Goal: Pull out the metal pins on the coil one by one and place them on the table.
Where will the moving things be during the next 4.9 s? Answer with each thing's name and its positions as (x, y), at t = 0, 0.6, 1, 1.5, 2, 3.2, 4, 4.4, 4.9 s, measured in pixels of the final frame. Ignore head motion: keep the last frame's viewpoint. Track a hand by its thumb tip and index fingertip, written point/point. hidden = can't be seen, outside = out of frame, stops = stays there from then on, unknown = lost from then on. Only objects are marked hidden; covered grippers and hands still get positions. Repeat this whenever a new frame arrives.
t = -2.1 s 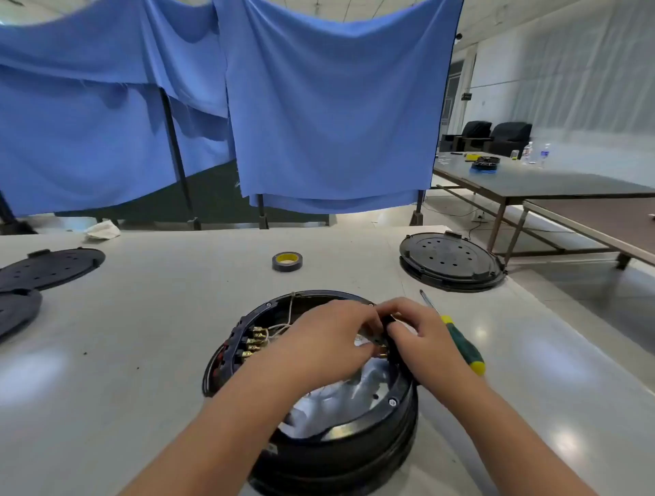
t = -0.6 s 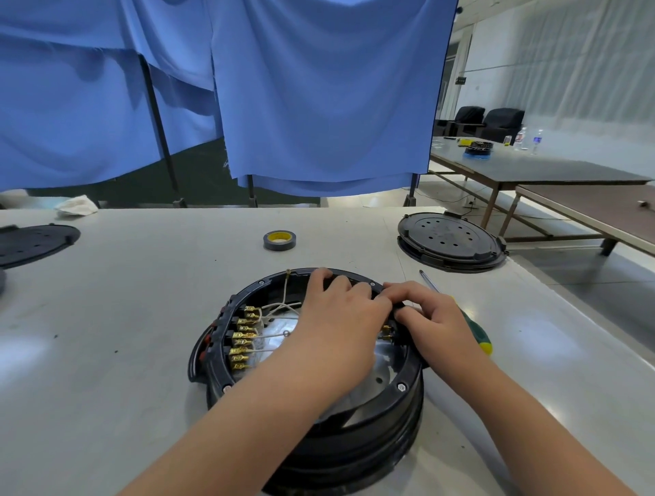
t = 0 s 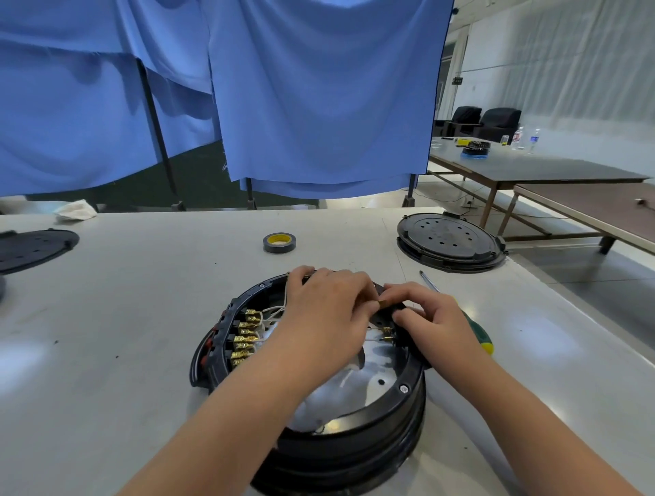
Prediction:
white wire with brass terminals: (375, 304) (392, 293) (406, 262) (406, 302) hidden hidden hidden hidden hidden
left hand: (377, 291)/(380, 294) (387, 291)/(384, 286) (379, 317)/(384, 307) (382, 324)/(388, 321) (384, 322)/(390, 326) (372, 318)/(374, 320) stops
right hand: (397, 316)/(375, 308) (401, 287)/(400, 292) (443, 256)/(440, 257) (410, 293)/(400, 293) (396, 298)/(378, 284) (388, 303)/(382, 288) stops

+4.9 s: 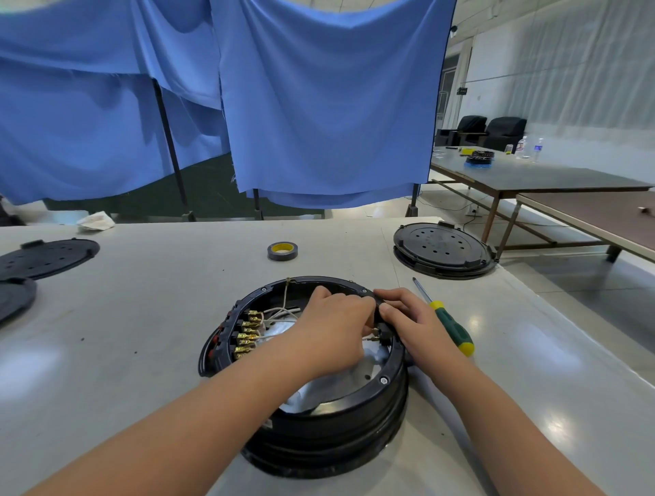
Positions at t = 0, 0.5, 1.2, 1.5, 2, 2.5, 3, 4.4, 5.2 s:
white wire with brass terminals: (372, 331) (372, 331) (372, 331) (371, 331) (372, 330) (365, 321) (330, 288) (397, 309) hidden
white wire with brass terminals: hidden hidden hidden hidden hidden (359, 338) (359, 338) (370, 336) (374, 334)
left hand: (363, 318)/(367, 320) (361, 320)/(366, 319) (357, 323)/(369, 316) (361, 319)/(365, 318) (360, 320)/(367, 316) (361, 306)/(362, 309) (349, 263)/(351, 262) (367, 327)/(377, 322) (379, 324)/(367, 329)
right hand: (380, 306)/(371, 293) (380, 306)/(371, 295) (380, 307)/(370, 294) (380, 307)/(371, 294) (381, 306)/(370, 295) (380, 306)/(370, 295) (380, 294)/(372, 284) (400, 307)/(399, 311) (378, 313)/(368, 290)

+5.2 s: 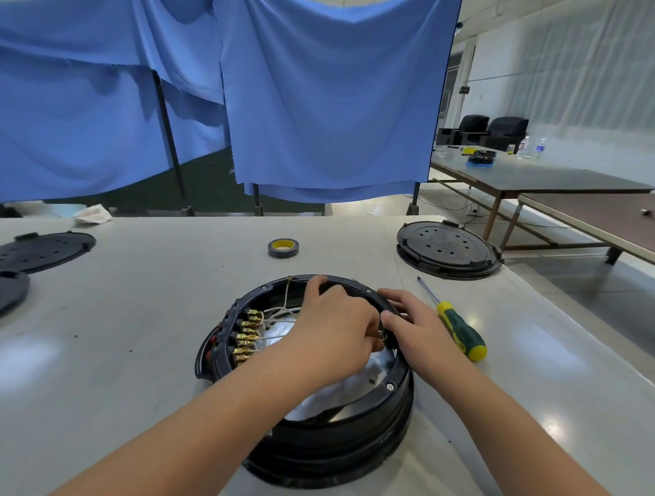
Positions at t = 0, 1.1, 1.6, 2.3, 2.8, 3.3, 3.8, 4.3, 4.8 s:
white wire with brass terminals: (380, 336) (316, 300) (323, 304) (338, 317) hidden hidden hidden hidden hidden
left hand: (384, 326)/(372, 331) (343, 259)/(347, 264) (323, 295)/(334, 284) (244, 307)/(258, 282) (246, 308)/(259, 304) stops
right hand: (382, 314)/(372, 290) (381, 310)/(373, 288) (320, 312)/(320, 295) (341, 314)/(332, 310) (257, 307)/(255, 310) (263, 319)/(252, 322) (262, 316)/(256, 319) (271, 307)/(263, 312) (262, 317)/(261, 321)

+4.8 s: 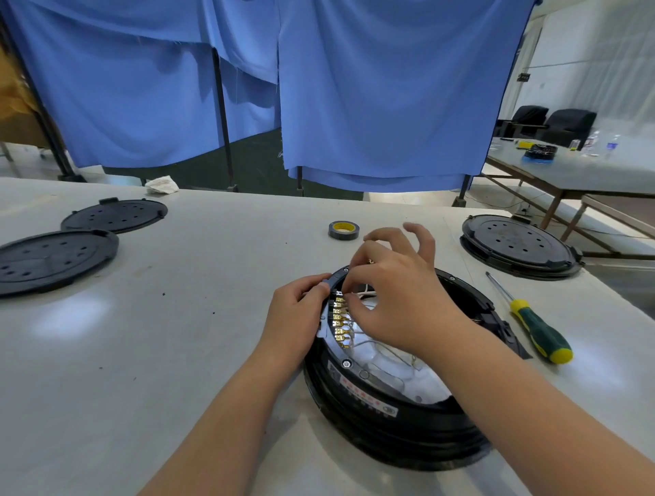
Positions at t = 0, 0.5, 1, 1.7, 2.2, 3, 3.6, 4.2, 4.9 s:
white wire with brass terminals: (358, 294) (357, 296) (362, 295) (465, 201) (461, 281) hidden hidden hidden hidden
white wire with brass terminals: (370, 334) (370, 334) (370, 334) (370, 334) (370, 334) (370, 334) (345, 324) stops
left hand: (327, 284)/(353, 277) (328, 284)/(354, 279) (325, 285)/(348, 278) (339, 297)/(345, 277) (335, 297)/(344, 277) stops
right hand: (350, 294)/(347, 298) (341, 293)/(340, 294) (359, 286)/(361, 289) (450, 193)/(447, 199) (444, 288)/(442, 290) (429, 235)/(419, 234) (344, 316)/(333, 319) (351, 316)/(332, 320) (356, 316)/(332, 320)

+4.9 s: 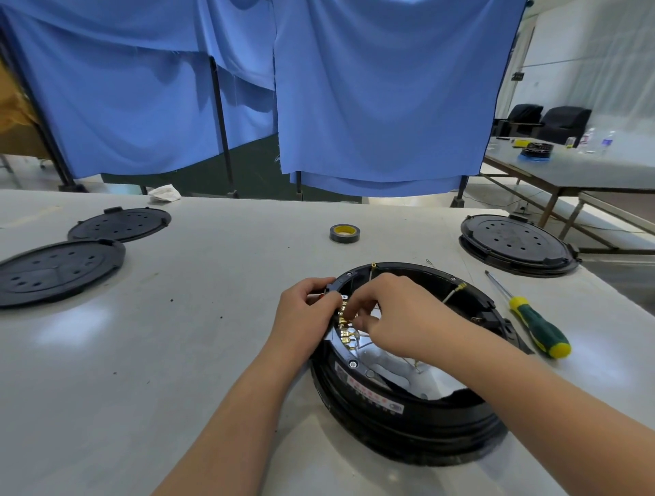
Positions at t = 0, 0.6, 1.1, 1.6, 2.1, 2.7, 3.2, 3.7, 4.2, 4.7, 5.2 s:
white wire with brass terminals: (350, 324) (351, 324) (353, 324) (355, 325) (362, 319) (486, 209) (458, 279) (496, 285) hidden hidden hidden
white wire with brass terminals: (384, 344) (384, 344) (384, 344) (384, 344) (384, 344) (384, 344) (384, 344) (384, 344) (384, 344) (355, 336) (356, 335)
right hand: (360, 317)/(337, 321) (356, 317)/(344, 319) (357, 315)/(349, 317) (357, 316)/(348, 317) (364, 310)/(351, 315) (476, 169)/(470, 172) (437, 271)/(437, 268) (441, 250)/(441, 248) (359, 315)/(350, 311) (349, 334)/(345, 336) (355, 331)/(352, 337)

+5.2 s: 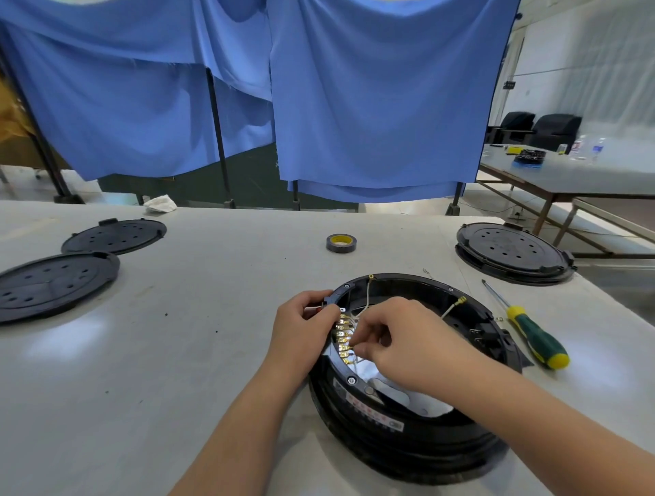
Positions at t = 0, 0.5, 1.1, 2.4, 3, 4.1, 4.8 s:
white wire with brass terminals: (353, 349) (352, 348) (376, 323) (448, 280) (434, 278) (445, 278) (445, 278)
right hand: (352, 345)/(348, 352) (352, 343)/(348, 349) (371, 323)/(368, 328) (448, 292)/(447, 280) (437, 288)/(436, 285) (424, 241)/(414, 239) (345, 317)/(339, 318)

